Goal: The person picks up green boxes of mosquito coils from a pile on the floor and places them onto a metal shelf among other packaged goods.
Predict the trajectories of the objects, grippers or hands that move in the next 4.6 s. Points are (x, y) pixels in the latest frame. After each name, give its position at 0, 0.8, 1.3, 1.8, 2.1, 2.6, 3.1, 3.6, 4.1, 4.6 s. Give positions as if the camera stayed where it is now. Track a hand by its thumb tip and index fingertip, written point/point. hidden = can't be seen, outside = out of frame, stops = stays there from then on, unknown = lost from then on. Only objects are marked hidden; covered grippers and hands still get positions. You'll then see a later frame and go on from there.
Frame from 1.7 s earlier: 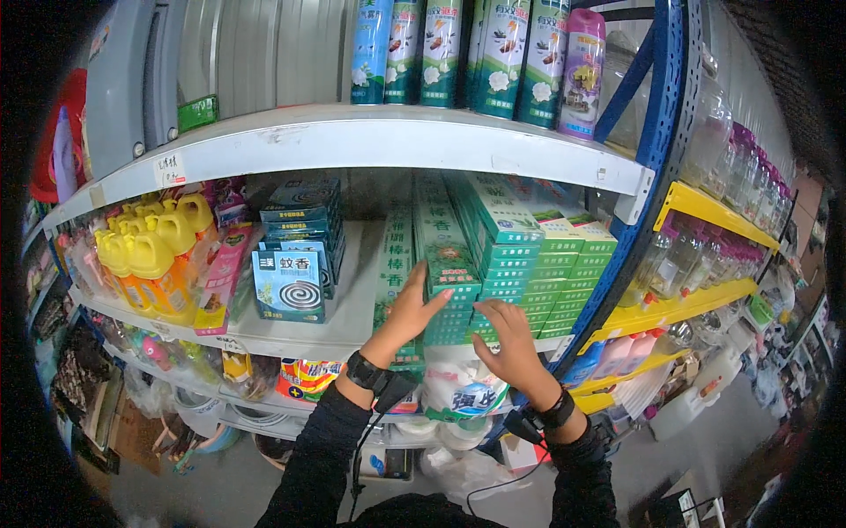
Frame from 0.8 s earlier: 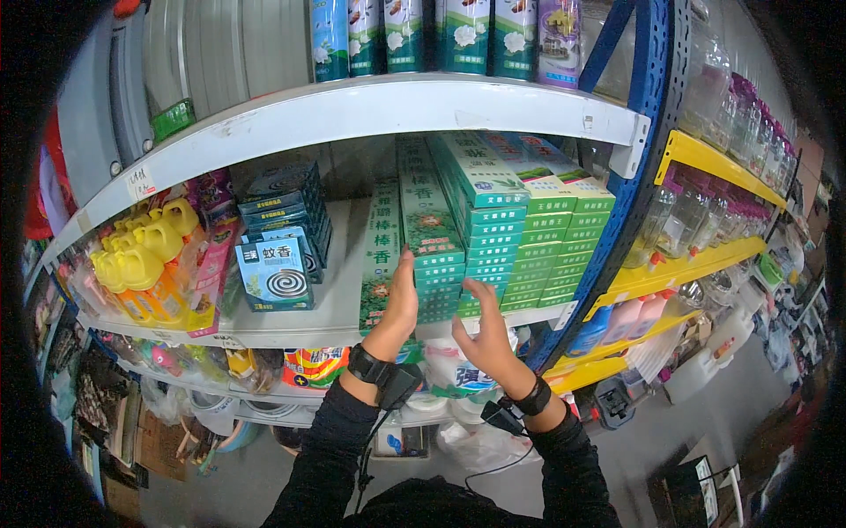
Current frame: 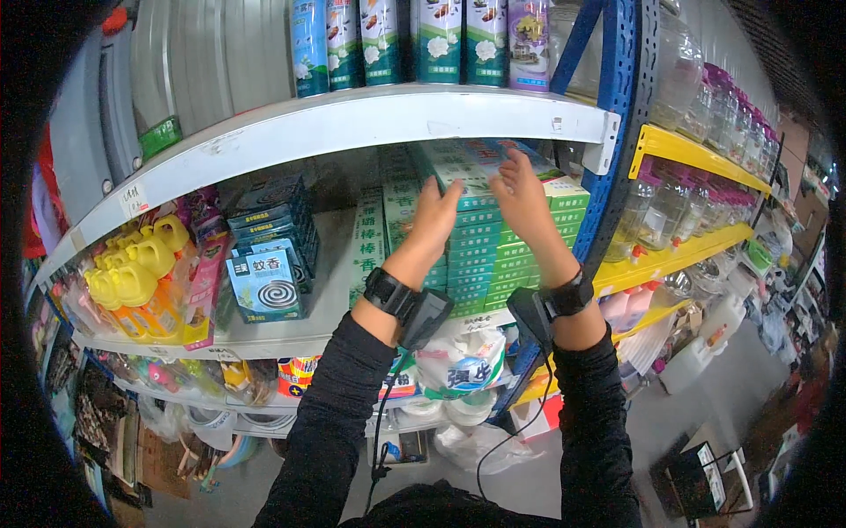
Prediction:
small stack of long green mosquito incense boxes: (369, 244) (369, 244) (369, 244) (370, 272) (369, 265) (374, 269) (351, 257) (374, 237) (401, 207) (406, 207)
left hand: (461, 180)/(443, 174) (460, 186)/(449, 173) (371, 227)/(364, 201) (358, 340)/(355, 329) (361, 331)/(360, 321) (359, 344)/(358, 327) (339, 357)/(332, 330) (356, 327)/(349, 296) (385, 262)/(384, 245) (420, 273)/(387, 234)
right hand: (489, 180)/(508, 152) (478, 188)/(496, 152) (502, 239)/(518, 204) (417, 331)/(408, 342) (409, 323)/(399, 342) (387, 337)/(387, 336) (370, 351)/(370, 344) (395, 311)/(394, 309) (443, 249)/(424, 271) (441, 263)/(444, 245)

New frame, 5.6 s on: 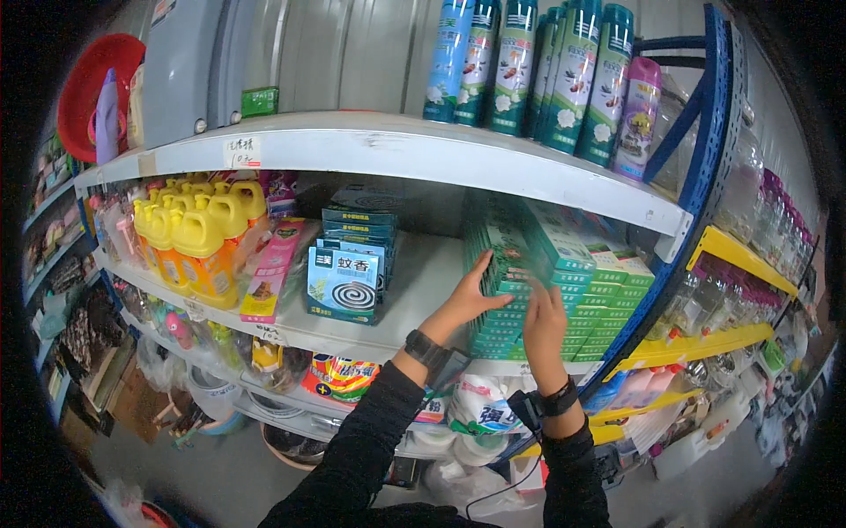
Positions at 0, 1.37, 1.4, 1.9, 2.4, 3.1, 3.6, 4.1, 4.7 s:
left hand: (510, 300)/(490, 252) (453, 302)/(459, 286) (443, 315)/(451, 298) (287, 437)/(300, 447) (276, 497)/(284, 506) outside outside outside unknown
right hand: (536, 297)/(535, 280) (524, 356)/(525, 351) (520, 366)/(520, 362) (456, 436)/(453, 432) (400, 477)/(394, 472) (224, 482)/(225, 484) outside unknown

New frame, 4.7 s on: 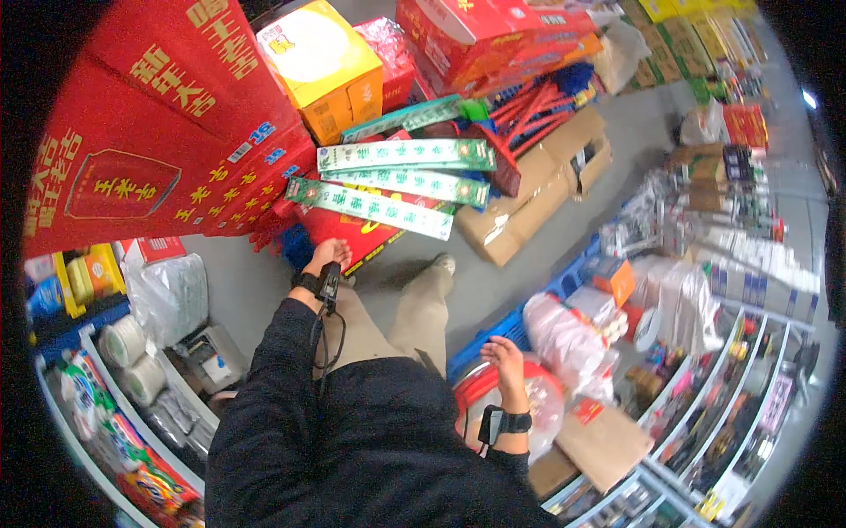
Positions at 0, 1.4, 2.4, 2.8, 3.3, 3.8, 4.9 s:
long green mosquito incense box: (407, 156) (407, 156) (403, 159) (416, 161) (404, 209) (378, 250) (364, 236)
left hand: (338, 240)/(345, 242) (417, 244)/(419, 249) (347, 186)/(351, 187) (412, 180)/(417, 182) (420, 222)/(415, 220) (390, 251)/(387, 252) (397, 265)/(394, 264)
right hand: (495, 343)/(492, 337) (503, 184)/(504, 185) (487, 169)/(492, 165) (493, 186)/(493, 175) (496, 236)/(494, 225) (511, 226)/(508, 222) (479, 227)/(475, 224)

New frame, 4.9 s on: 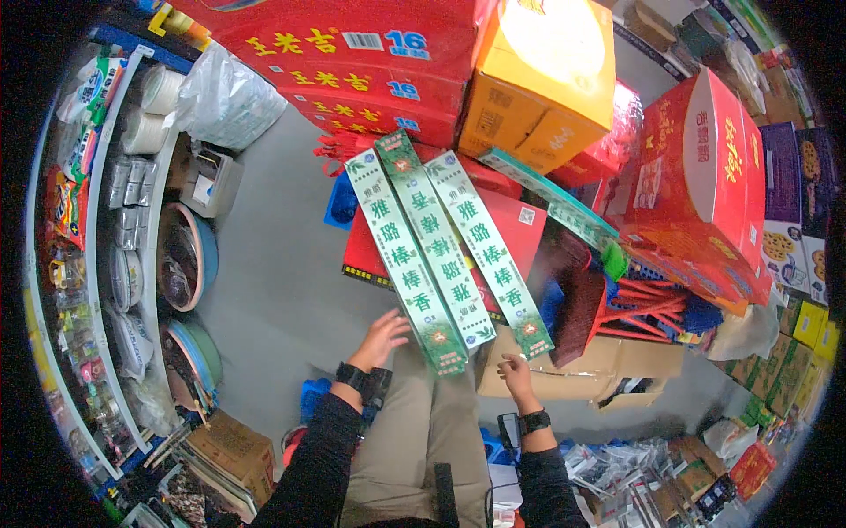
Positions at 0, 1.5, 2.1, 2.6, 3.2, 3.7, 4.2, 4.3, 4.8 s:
long green mosquito incense box: (403, 257) (479, 257) (489, 253) (489, 256) (465, 216) hidden hidden hidden hidden
long green mosquito incense box: hidden (399, 255) (405, 267) (408, 291) (512, 267) (498, 261) (495, 250) stops
left hand: (397, 318)/(399, 310) (494, 310)/(495, 304) (409, 316)/(399, 315) (418, 342)/(423, 333) (515, 320)/(513, 321) (508, 313)/(502, 323) (443, 297)/(437, 308) (456, 302)/(450, 313) (460, 338)/(460, 327)
right hand: (502, 364)/(502, 356) (547, 360)/(548, 351) (546, 345)/(546, 345) (539, 345)/(539, 342) (552, 360)/(551, 355) (558, 347)/(569, 345) (523, 383)/(536, 379) (500, 383)/(508, 377) (464, 357)/(471, 345)

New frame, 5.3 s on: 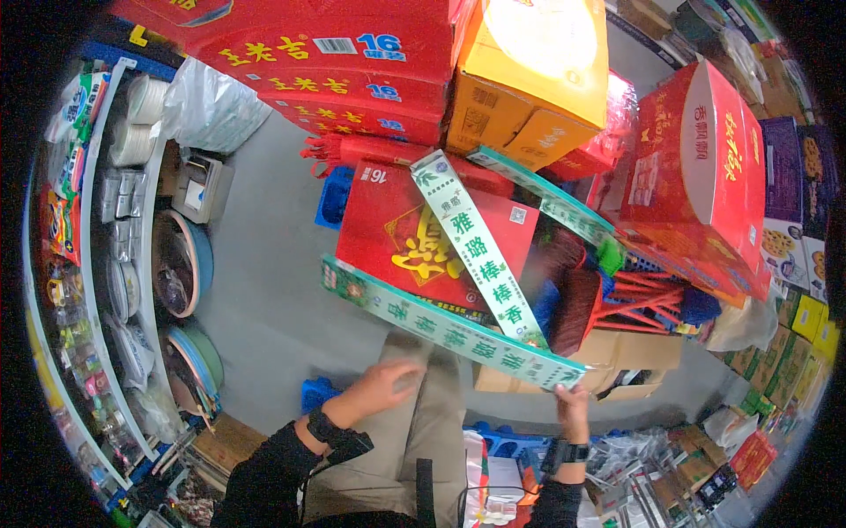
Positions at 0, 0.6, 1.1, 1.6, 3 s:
long green mosquito incense box: (449, 330) (502, 292) (482, 267) (477, 271) (465, 278)
left hand: (414, 394)/(422, 362) (451, 357)/(451, 344) (493, 312)/(490, 305) (497, 317)/(492, 320) (476, 355)/(479, 336)
right hand: (558, 387)/(559, 374) (610, 336)/(623, 310) (539, 367)/(547, 360) (547, 364)/(556, 362) (484, 376)/(487, 351)

